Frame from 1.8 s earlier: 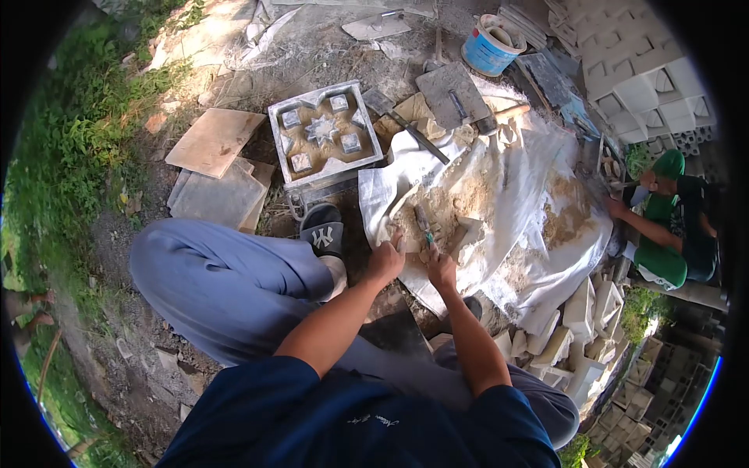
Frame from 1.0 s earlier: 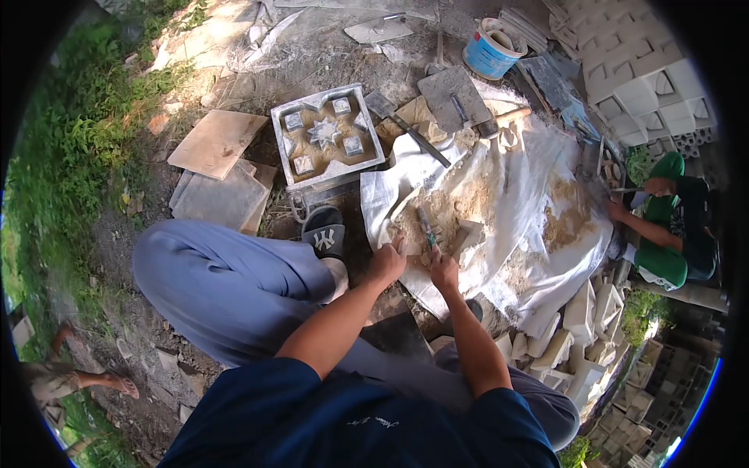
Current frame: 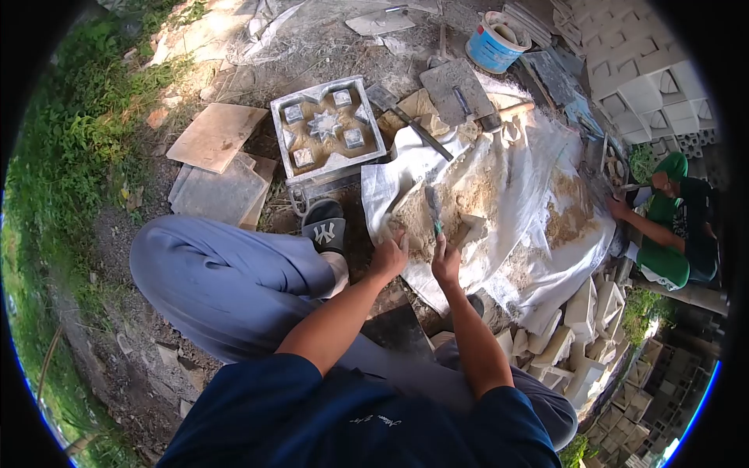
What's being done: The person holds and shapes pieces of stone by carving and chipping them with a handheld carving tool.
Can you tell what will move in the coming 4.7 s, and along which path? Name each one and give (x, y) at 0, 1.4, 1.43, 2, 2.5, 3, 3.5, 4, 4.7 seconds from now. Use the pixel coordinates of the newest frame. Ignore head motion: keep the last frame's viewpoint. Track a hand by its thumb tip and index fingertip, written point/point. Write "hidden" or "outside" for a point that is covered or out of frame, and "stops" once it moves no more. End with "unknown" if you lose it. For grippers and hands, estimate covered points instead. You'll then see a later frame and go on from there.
green-handled carving knife: (435, 215) (428, 219) (430, 216) (430, 224) (434, 218) (432, 223) (413, 255) (421, 234) (437, 216)
left hand: (407, 236)/(400, 243) (407, 236)/(402, 234) (407, 236)/(402, 234) (406, 236)/(397, 246) (405, 234)/(399, 245) (401, 236)/(394, 236) (389, 245)/(378, 250) (390, 248)/(379, 251) (397, 245)/(389, 249)
right hand: (439, 236)/(437, 258) (436, 238)/(437, 256) (437, 238)/(437, 255) (440, 239)/(441, 256) (441, 235)/(443, 256) (440, 237)/(441, 260) (428, 265)/(443, 280) (434, 250)/(444, 266) (446, 235)/(445, 253)

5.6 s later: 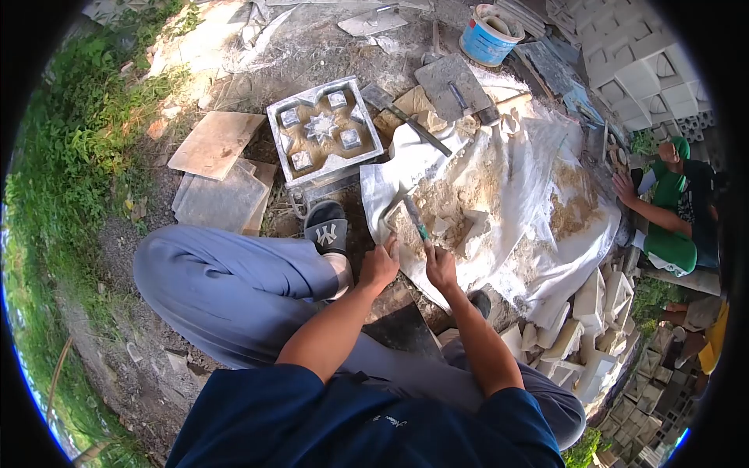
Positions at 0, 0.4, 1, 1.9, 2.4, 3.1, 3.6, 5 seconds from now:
green-handled carving knife: (418, 222) (419, 228) (411, 239) (416, 231) (422, 229) (419, 228) (416, 237) (411, 243)
right hand: (428, 241)/(431, 259) (429, 246)/(433, 262) (424, 253)/(429, 269) (426, 248)/(429, 261) (432, 246)/(433, 259) (428, 249)/(430, 262) (428, 253)/(433, 269) (424, 257)/(433, 272)

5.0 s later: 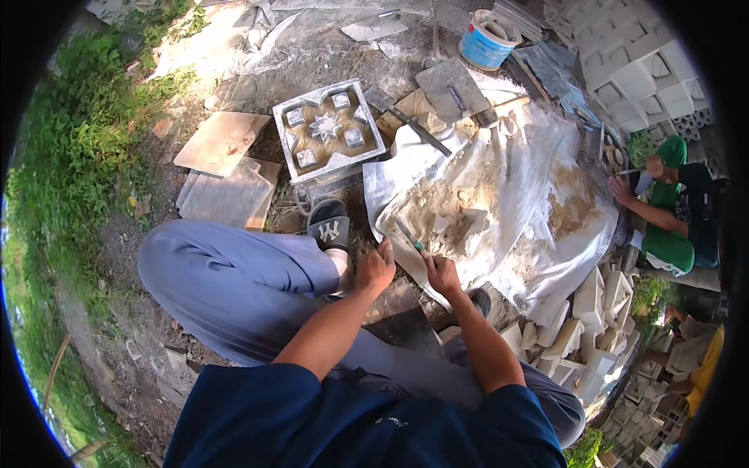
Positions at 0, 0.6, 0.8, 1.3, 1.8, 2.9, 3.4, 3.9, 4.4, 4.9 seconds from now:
green-handled carving knife: (412, 240) (427, 227) (439, 216) (425, 218) (424, 228) (426, 220) (422, 229) (423, 224) (419, 228) (413, 236)
right hand: (425, 253)/(433, 269) (437, 242)/(444, 261) (446, 233)/(446, 254) (432, 237)/(432, 254) (429, 245)/(432, 259) (432, 241)/(433, 256) (430, 247)/(433, 263) (432, 242)/(434, 259) (426, 247)/(429, 264) (421, 249)/(428, 267)

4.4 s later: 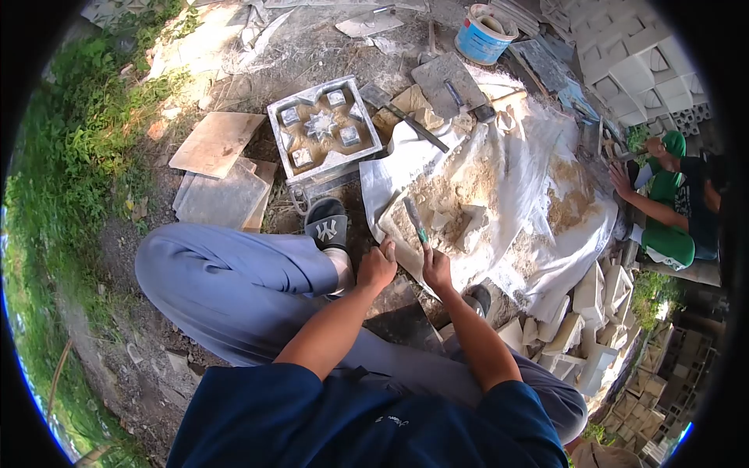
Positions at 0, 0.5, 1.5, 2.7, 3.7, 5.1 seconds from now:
green-handled carving knife: (418, 226) (411, 233) (404, 242) (406, 229) stops
left hand: (389, 246)/(384, 241) (395, 249)/(390, 243) (389, 250)/(380, 251) (386, 244)/(372, 255) stops

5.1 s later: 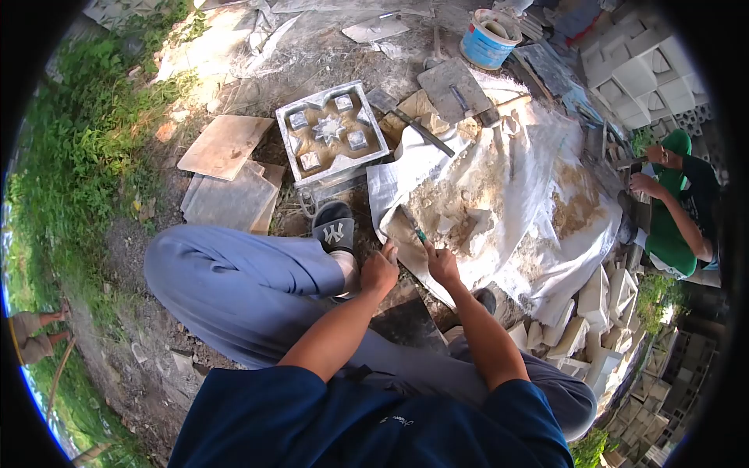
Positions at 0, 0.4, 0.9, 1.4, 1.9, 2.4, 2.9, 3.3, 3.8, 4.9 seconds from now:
green-handled carving knife: (415, 229) (423, 222) (421, 223) (424, 217) (426, 216) (437, 209) (436, 210) (437, 210) (439, 203) (438, 199)
left hand: (395, 250)/(382, 259) (396, 250)/(382, 257) (395, 251)/(379, 257) (395, 250)/(381, 256) (398, 249)/(382, 256) (400, 248)/(384, 254) (401, 249)/(386, 249) (401, 250)/(387, 251) (403, 237)/(390, 233) (405, 238)/(397, 227)
right hand: (428, 242)/(435, 261) (430, 233)/(435, 258) (427, 239)/(432, 261) (429, 233)/(438, 258) (428, 237)/(437, 261) (431, 235)/(438, 253) (440, 230)/(440, 254) (438, 232)/(436, 257) (444, 220)/(444, 246) (438, 223)/(429, 245)

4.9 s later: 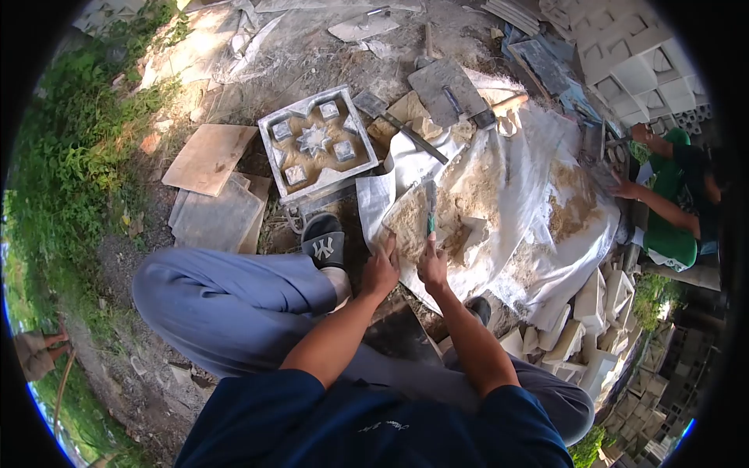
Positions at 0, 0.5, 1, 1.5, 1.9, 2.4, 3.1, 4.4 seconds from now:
green-handled carving knife: (431, 211) (427, 219) (416, 232) (416, 237) (412, 231) (414, 227) (414, 230) (459, 237)
left hand: (396, 252)/(388, 240) (394, 255)/(381, 246) (393, 259)/(385, 245) (392, 259)/(379, 246) (391, 259)/(377, 251) (394, 259)/(380, 257) (393, 259)/(379, 259) (402, 245)/(389, 248)
right hand: (431, 235)/(422, 258) (426, 241)/(425, 263) (420, 251)/(423, 274) (424, 255)/(426, 281) (421, 248)/(427, 272) (418, 248)/(422, 273) (420, 250)/(421, 277) (464, 263)/(456, 286)

